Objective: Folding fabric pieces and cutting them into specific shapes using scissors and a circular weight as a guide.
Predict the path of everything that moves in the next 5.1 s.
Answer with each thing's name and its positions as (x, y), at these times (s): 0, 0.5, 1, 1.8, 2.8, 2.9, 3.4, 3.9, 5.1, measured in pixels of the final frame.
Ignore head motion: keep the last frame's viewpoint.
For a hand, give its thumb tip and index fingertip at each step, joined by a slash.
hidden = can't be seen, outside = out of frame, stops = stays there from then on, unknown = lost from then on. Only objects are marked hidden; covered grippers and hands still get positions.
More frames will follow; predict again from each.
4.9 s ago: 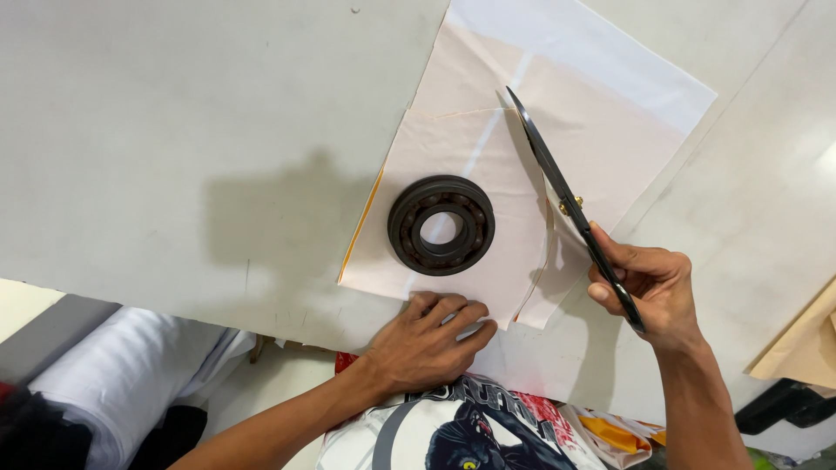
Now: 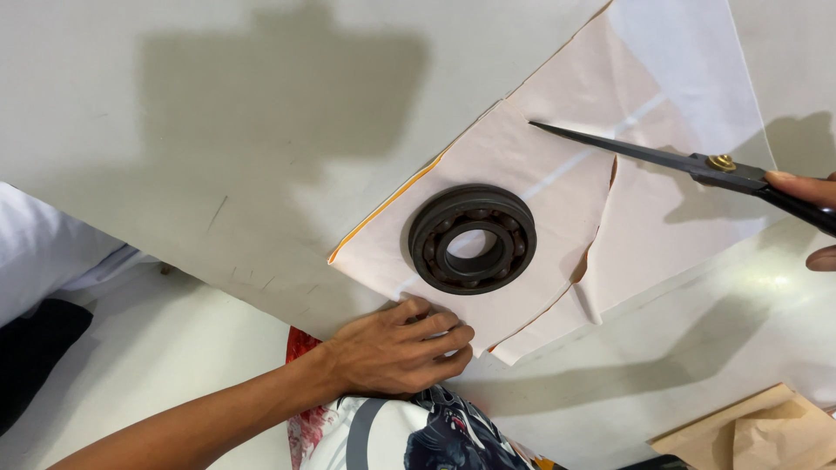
black tailor's scissors with brass pivot: hidden hidden (672, 238) (647, 246) (616, 247) (615, 248) (605, 247) (600, 244) (650, 341)
pale peach folded fabric piece: (496, 222) (495, 221) (491, 233) (507, 257) (504, 252) (504, 252) (501, 253) (499, 254) (482, 244)
left hand: (451, 341)/(460, 346) (458, 347)/(465, 347) (441, 357)/(455, 355) (477, 165)/(499, 159) (479, 166)/(496, 141) (478, 166)/(495, 143) (476, 166)/(499, 139) (476, 165)/(496, 144) (511, 150)/(538, 109)

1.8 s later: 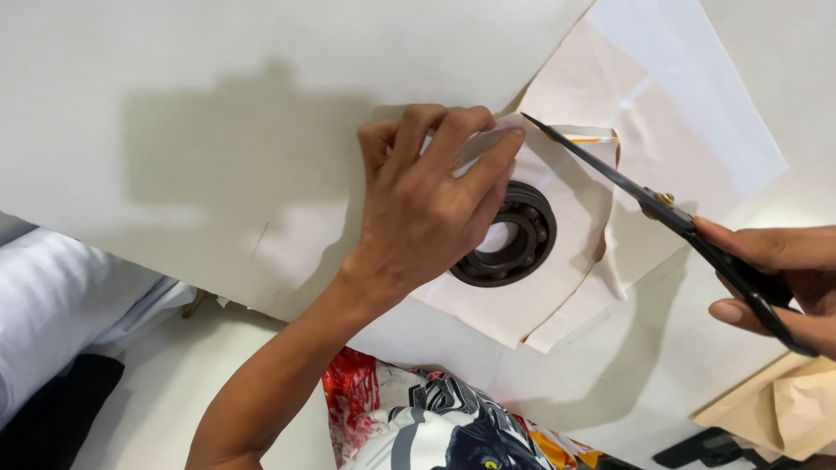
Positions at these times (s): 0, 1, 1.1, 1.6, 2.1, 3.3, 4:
black tailor's scissors with brass pivot: (660, 209) (631, 212) (630, 214) (621, 213) (615, 212) (676, 305) (683, 311)
pale peach folded fabric piece: (529, 235) (526, 231) (525, 231) (523, 232) (521, 235) (503, 227) (503, 227)
left hand: (497, 145)/(517, 136) (499, 145)/(511, 121) (498, 146)/(511, 122) (496, 146)/(514, 118) (495, 146)/(512, 123) (526, 127)/(548, 84) (594, 92)/(598, 63)
right hand: (719, 313)/(698, 219) (657, 304)/(662, 225) (660, 305)/(664, 226) (650, 303)/(651, 223) (645, 302)/(649, 224) (651, 355)/(671, 329) (651, 369)/(674, 331)

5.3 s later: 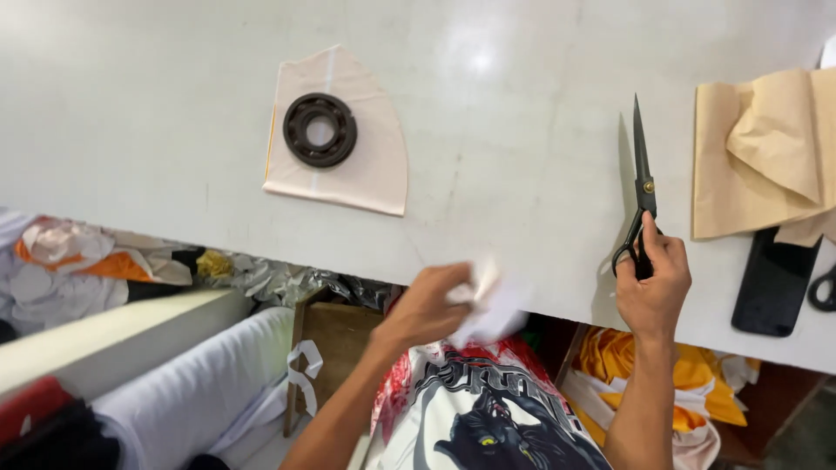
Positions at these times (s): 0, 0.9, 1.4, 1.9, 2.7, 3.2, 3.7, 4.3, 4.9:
black tailor's scissors with brass pivot: (647, 189) (622, 171) stops
black ball bearing weight: (320, 129) (320, 129) (317, 124) (346, 121) (507, 195) stops
pale peach folded fabric piece: (337, 137) (340, 134) (340, 130) (321, 127) (344, 131) (336, 163) (345, 157) (331, 118) (419, 255)
left hand: (473, 309)/(472, 297) (279, 186)/(254, 187) (262, 164)/(244, 166) (247, 153)/(237, 162) (267, 187)/(266, 178) (253, 205)/(251, 202) (270, 194)/(266, 173) (243, 100)/(236, 86) (259, 104)/(256, 92)
right hand: (632, 255)/(647, 214) (386, 218)/(382, 199) (298, 160)/(310, 76) (302, 153)/(344, 76) (438, 209)/(474, 171) (389, 224)/(390, 221) (372, 205)/(377, 185) (308, 151)/(328, 90) (429, 258)/(426, 252)

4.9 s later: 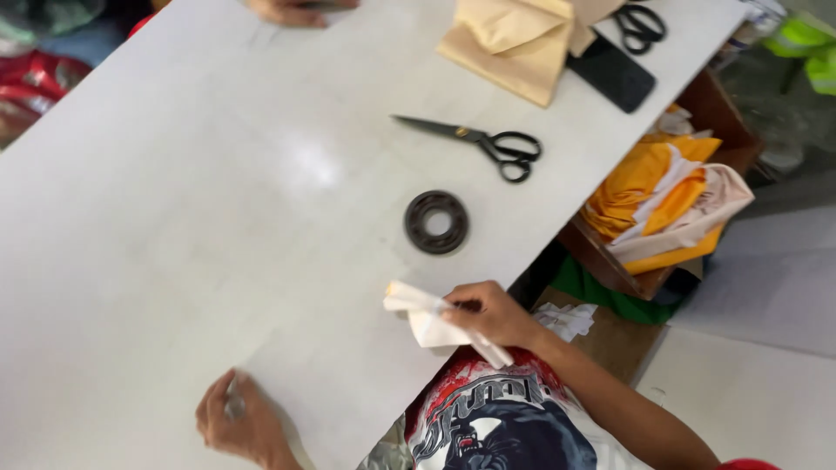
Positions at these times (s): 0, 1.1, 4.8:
pale peach folded fabric piece: (438, 321) (632, 45) hidden
left hand: (239, 377)/(228, 375) (299, 297)/(297, 301) (824, 6)/(769, 5)
right hand: (443, 316)/(437, 315) (758, 115)/(755, 112) (641, 58)/(645, 26)

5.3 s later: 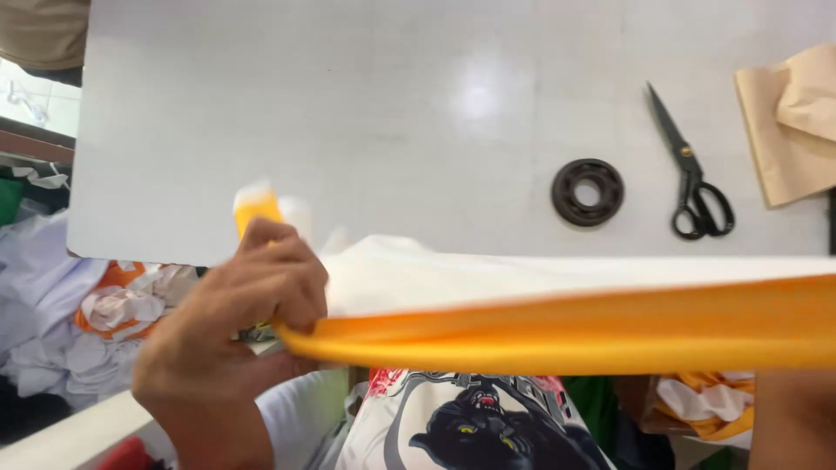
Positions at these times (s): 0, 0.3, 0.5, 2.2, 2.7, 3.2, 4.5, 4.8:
orange fabric panel with white stripe: (562, 320) (468, 158) (378, 183) (481, 61) (341, 129) outside outside (402, 14)
left hand: (346, 357)/(301, 334) (302, 248)/(280, 170) (285, 188)/(266, 163) unknown

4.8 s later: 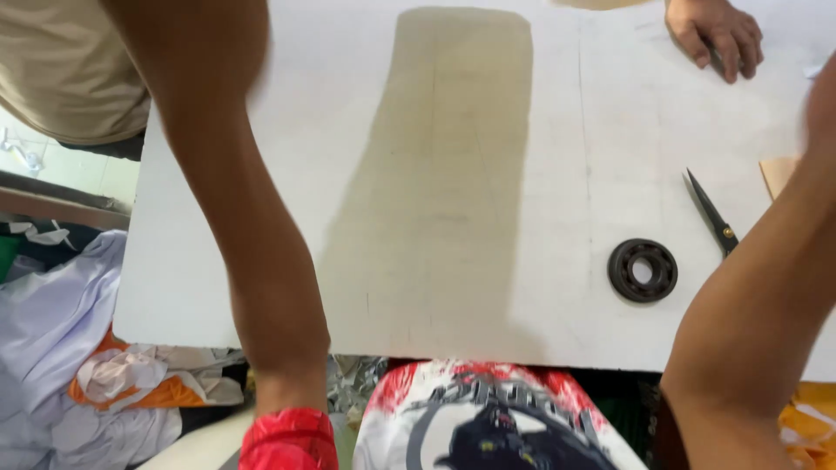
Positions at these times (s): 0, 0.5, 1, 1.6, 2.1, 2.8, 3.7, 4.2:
orange fabric panel with white stripe: (496, 122) (481, 150) (478, 204) (483, 163) (479, 151) (530, 145) (623, 231) (589, 209)
left hand: (313, 70)/(205, 29) (392, 266)/(396, 250) (376, 315)/(380, 298) (423, 95)/(420, 97) (446, 63)/(437, 57) (486, 69)/(491, 54) (465, 184)/(561, 174) (455, 178)/(468, 185)
right hand: (776, 31)/(766, 36) (541, 263)/(547, 254) (550, 330)/(544, 321) (557, 143)/(558, 120) (528, 88)/(541, 85) (590, 154)/(586, 151) (700, 217)/(718, 205) (636, 180)/(694, 176)

